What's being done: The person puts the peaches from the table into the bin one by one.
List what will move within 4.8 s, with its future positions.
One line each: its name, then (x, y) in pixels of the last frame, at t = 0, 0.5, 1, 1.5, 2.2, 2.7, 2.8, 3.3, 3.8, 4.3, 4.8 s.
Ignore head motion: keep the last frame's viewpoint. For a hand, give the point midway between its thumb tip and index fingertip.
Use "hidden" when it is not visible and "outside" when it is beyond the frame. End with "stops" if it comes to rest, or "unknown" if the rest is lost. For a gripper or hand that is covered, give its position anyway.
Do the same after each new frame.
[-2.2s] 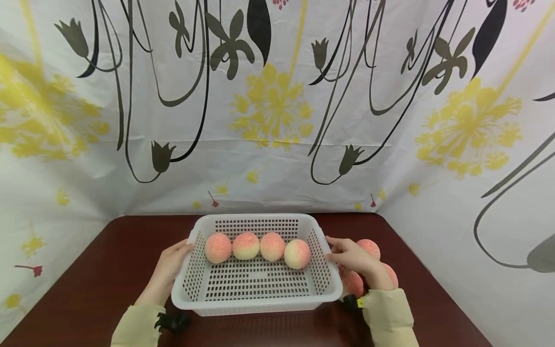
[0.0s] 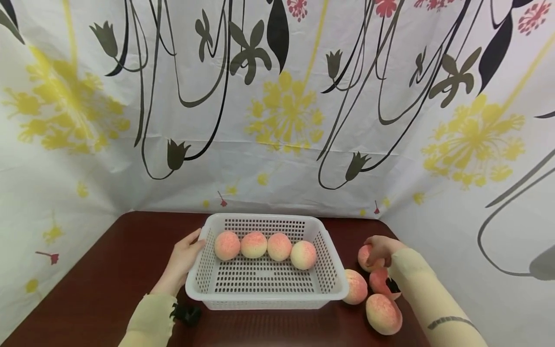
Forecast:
pink and yellow peach: (371, 257) (376, 241) (371, 230) (358, 231) (331, 231) (313, 236) (309, 237) (290, 250) (277, 256) (265, 260) (250, 268)
right hand: (372, 254) (376, 239) (371, 228) (357, 227) (331, 228) (314, 234) (310, 236) (292, 248) (278, 256) (265, 259) (249, 266)

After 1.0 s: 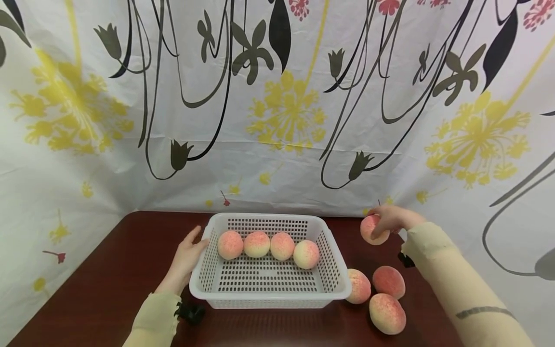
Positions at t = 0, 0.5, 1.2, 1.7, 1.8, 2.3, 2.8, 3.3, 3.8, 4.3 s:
pink and yellow peach: (375, 229) (361, 230) (334, 230) (316, 235) (312, 236) (293, 249) (280, 255) (267, 259) (253, 268) (235, 271)
right hand: (375, 227) (360, 227) (334, 227) (317, 233) (312, 235) (294, 248) (280, 256) (268, 259) (252, 266) (235, 270)

